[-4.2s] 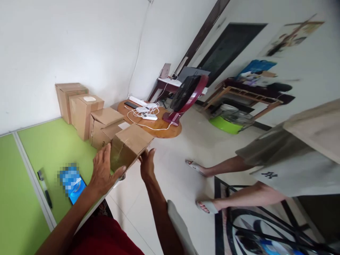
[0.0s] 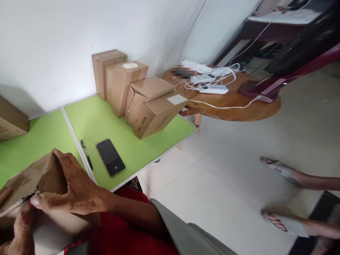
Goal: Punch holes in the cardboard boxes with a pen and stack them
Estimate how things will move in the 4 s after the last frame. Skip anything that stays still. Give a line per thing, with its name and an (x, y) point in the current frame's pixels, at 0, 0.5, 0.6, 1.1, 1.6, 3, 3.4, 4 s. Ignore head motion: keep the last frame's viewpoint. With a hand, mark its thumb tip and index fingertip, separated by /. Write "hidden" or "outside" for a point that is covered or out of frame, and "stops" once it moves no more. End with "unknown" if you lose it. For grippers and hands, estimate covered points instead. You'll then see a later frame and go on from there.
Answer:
taped cardboard box with torn corner: (45, 202) (46, 204) (46, 204) (50, 203) (53, 201) (50, 198) (52, 197) (50, 202)
black and silver pen: (87, 154) (87, 154) (87, 154) (83, 154) (80, 175) (80, 128) (76, 144) (76, 153)
right hand: (20, 213)/(48, 150) (38, 191)/(49, 154) (60, 163)/(63, 152) (88, 161)/(87, 162) (61, 177)/(63, 175) (78, 139)/(83, 144) (81, 150)/(83, 151) (102, 163)/(112, 153)

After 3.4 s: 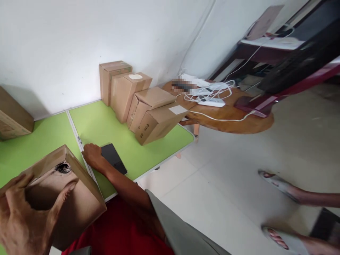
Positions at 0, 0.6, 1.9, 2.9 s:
taped cardboard box with torn corner: (58, 195) (52, 210) (49, 214) (47, 213)
black smartphone: (114, 159) (109, 158) (117, 175) (92, 177)
left hand: (64, 184)/(31, 168) (68, 185)/(34, 169) (67, 183)/(37, 171) (67, 186)/(37, 176)
right hand: (85, 153)/(86, 153) (104, 166)/(114, 157) (118, 179)/(116, 174) (97, 186)/(90, 178)

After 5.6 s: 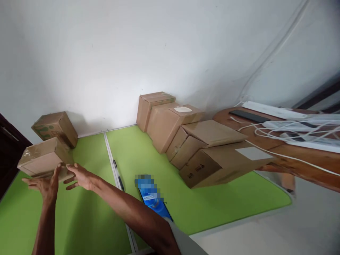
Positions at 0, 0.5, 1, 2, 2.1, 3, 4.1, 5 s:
taped cardboard box with torn corner: (45, 159) (75, 151) stops
flat cardboard box with white label and round hole: (223, 164) (223, 164) (223, 164) (157, 184) (156, 189) (128, 218) (118, 217) (103, 220)
right hand: (64, 168)/(68, 170) (142, 174)/(139, 177) unknown

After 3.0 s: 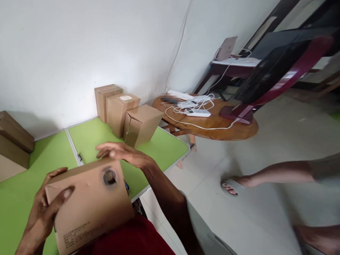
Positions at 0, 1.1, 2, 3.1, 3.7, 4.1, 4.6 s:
flat cardboard box with white label and round hole: (90, 204) (82, 208) (66, 217) hidden hidden (40, 232) (41, 230)
left hand: (70, 188)/(65, 172) (65, 202)/(56, 192) (54, 212)/(41, 204) unknown
right hand: (108, 159)/(97, 154) (92, 172)/(98, 157) (57, 208)/(83, 161) (117, 186)/(123, 178) (95, 190)/(89, 192) (94, 177)/(86, 177) (86, 159)/(82, 164)

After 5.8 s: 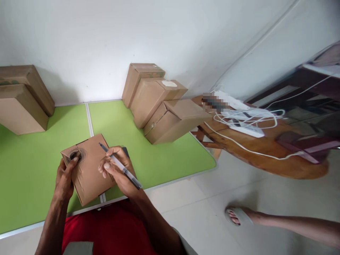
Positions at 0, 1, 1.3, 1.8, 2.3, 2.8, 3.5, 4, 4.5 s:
flat cardboard box with white label and round hole: (89, 169) (93, 168) (93, 168) (82, 164) (75, 163) (83, 167) (84, 171) (88, 170) (88, 169)
black and silver pen: (121, 166) (94, 160) (107, 153) (120, 142) (107, 152) stops
black smartphone: (126, 156) (126, 156) (126, 156) (126, 156) (126, 156) (119, 167) (77, 176) (71, 170) (126, 156)
left hand: (79, 156)/(76, 154) (83, 166)/(74, 150) (83, 165)/(74, 149) (70, 163)/(64, 154) (63, 164)/(56, 159) (70, 165)/(66, 157) (72, 170)/(69, 153) (70, 171)/(67, 152) (73, 166)/(72, 154)
right hand: (105, 160)/(107, 158) (84, 160)/(83, 159) (97, 150)/(98, 155) (118, 139)/(111, 137) (114, 156)/(110, 147) (117, 174)/(126, 166) (87, 180)/(90, 160) (76, 178)/(79, 159) (125, 158)/(123, 153)

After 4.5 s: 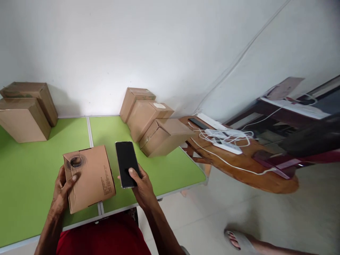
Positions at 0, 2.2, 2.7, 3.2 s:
flat cardboard box with white label and round hole: (89, 178) (6, 135) hidden hidden
black smartphone: (128, 164) (121, 168) stops
left hand: (77, 173)/(74, 163) (16, 136)/outside unknown
right hand: (126, 167)/(124, 163) (25, 152)/(31, 141) (155, 147)/(164, 142) unknown

